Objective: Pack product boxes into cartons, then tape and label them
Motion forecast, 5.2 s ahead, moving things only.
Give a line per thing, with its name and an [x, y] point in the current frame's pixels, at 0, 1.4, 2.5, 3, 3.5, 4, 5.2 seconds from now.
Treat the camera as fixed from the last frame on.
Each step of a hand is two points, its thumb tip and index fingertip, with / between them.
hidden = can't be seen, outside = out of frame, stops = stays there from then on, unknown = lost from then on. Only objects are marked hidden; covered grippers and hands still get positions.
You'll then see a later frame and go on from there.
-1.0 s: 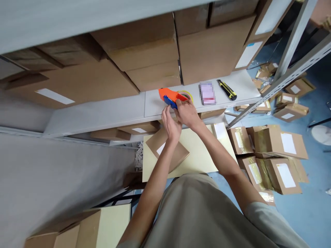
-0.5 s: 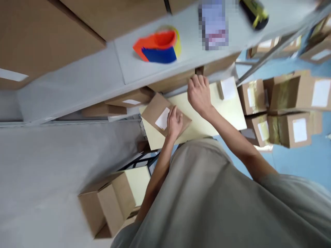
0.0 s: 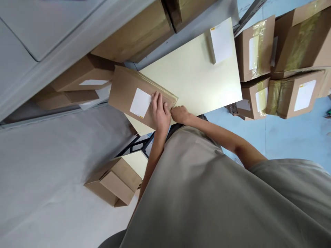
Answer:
taped brown carton: [141, 99] [172, 95] [168, 83] [171, 88] stops
white shipping label: hidden hidden hidden hidden [219, 41] [220, 40] [243, 104]
left hand: [167, 101]/[162, 92] [150, 107]/[154, 111] [163, 109]/[157, 108] [150, 109]/[145, 99] [175, 81]/[171, 70] [208, 64]/[204, 44] [242, 69]/[239, 79]
right hand: [174, 114]/[172, 113] [206, 79]/[202, 92] [194, 101]/[195, 78] [216, 77]/[209, 63] [214, 36]/[206, 30] [225, 44]/[219, 49] [243, 107]/[240, 101]

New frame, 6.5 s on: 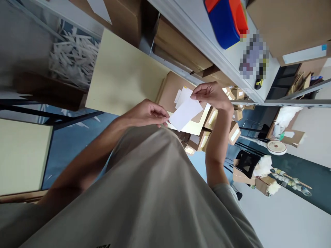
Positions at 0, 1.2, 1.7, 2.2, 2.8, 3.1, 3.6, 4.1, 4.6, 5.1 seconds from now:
white shipping label: [185, 114] [177, 102] [183, 108] [169, 102] [178, 109] [180, 111] [178, 110] [181, 100] stops
right hand: [189, 97]/[192, 96] [183, 111]/[183, 114] [188, 118]/[187, 120] [162, 120]/[157, 123] [190, 113]/[188, 115] [187, 114]/[186, 117] [184, 113]/[184, 117] [188, 101]/[188, 107] [187, 101]/[186, 104] [187, 101]/[184, 103]

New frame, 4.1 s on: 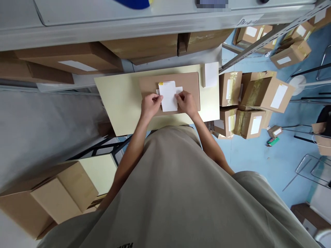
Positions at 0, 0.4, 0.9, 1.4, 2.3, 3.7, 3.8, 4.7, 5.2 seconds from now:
left hand: [162, 97]/[162, 99] [162, 95]/[162, 98] [161, 94]/[162, 96] [162, 94]/[163, 97] [162, 94]/[164, 96] [156, 97]/[161, 101] [155, 98]/[161, 102] [147, 108]/[143, 115] [148, 120]/[148, 107]
right hand: [173, 93]/[177, 99] [176, 93]/[176, 97] [176, 92]/[176, 96] [176, 90]/[177, 92] [160, 95]/[160, 81] [159, 119]/[160, 105] [158, 112]/[159, 98] [162, 108]/[168, 95] [202, 111]/[196, 106]

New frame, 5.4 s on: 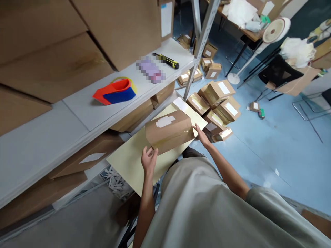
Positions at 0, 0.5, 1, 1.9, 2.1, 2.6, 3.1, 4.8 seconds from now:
taped brown carton: [169, 131] [189, 145] [226, 142] [233, 125] stops
white shipping label: [165, 122] [202, 125] [234, 128] hidden hidden hidden hidden hidden
left hand: [157, 149]/[150, 144] [177, 146]/[176, 150] [223, 143]/[220, 146] [235, 136]/[233, 137] [225, 140]/[225, 141] [211, 162]/[209, 161] outside/[192, 247] [260, 231]/[248, 217]
right hand: [196, 126]/[190, 126] [211, 141]/[207, 140] [251, 137]/[249, 143] [244, 123]/[244, 122] [244, 127]/[242, 127] [218, 148]/[214, 144] [195, 238]/[183, 223] unknown

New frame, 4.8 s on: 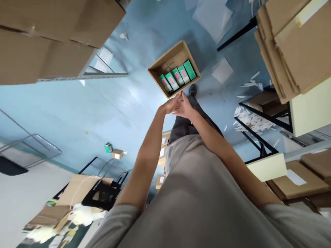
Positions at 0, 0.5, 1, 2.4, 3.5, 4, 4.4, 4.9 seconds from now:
green and pink product box: [172, 81] [172, 81] [172, 81] [244, 129] [260, 195] [279, 196] [279, 194] [279, 193]

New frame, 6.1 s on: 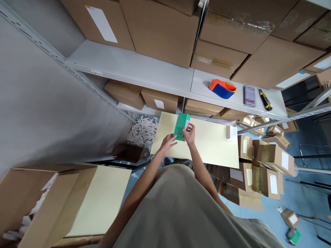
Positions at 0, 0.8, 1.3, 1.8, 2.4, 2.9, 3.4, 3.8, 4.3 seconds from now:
green and pink product box: [182, 127] [179, 126] [175, 131] [177, 137] [176, 136] [175, 143] [169, 128] [166, 123] [164, 126]
left hand: [178, 138]/[174, 135] [178, 137]/[171, 131] [163, 132]/[169, 135] [169, 136]/[170, 136] [176, 126]/[173, 120] [171, 138]/[167, 137] [166, 139]/[162, 138] [164, 138]/[160, 135] [138, 164]/[137, 164]
right hand: [182, 129]/[187, 124] [183, 121]/[189, 115] [178, 128]/[181, 120] [179, 144]/[179, 138] [184, 139]/[177, 145] [187, 142]/[182, 147] [173, 122]/[174, 121] [171, 120]/[171, 117] [150, 148]/[150, 145]

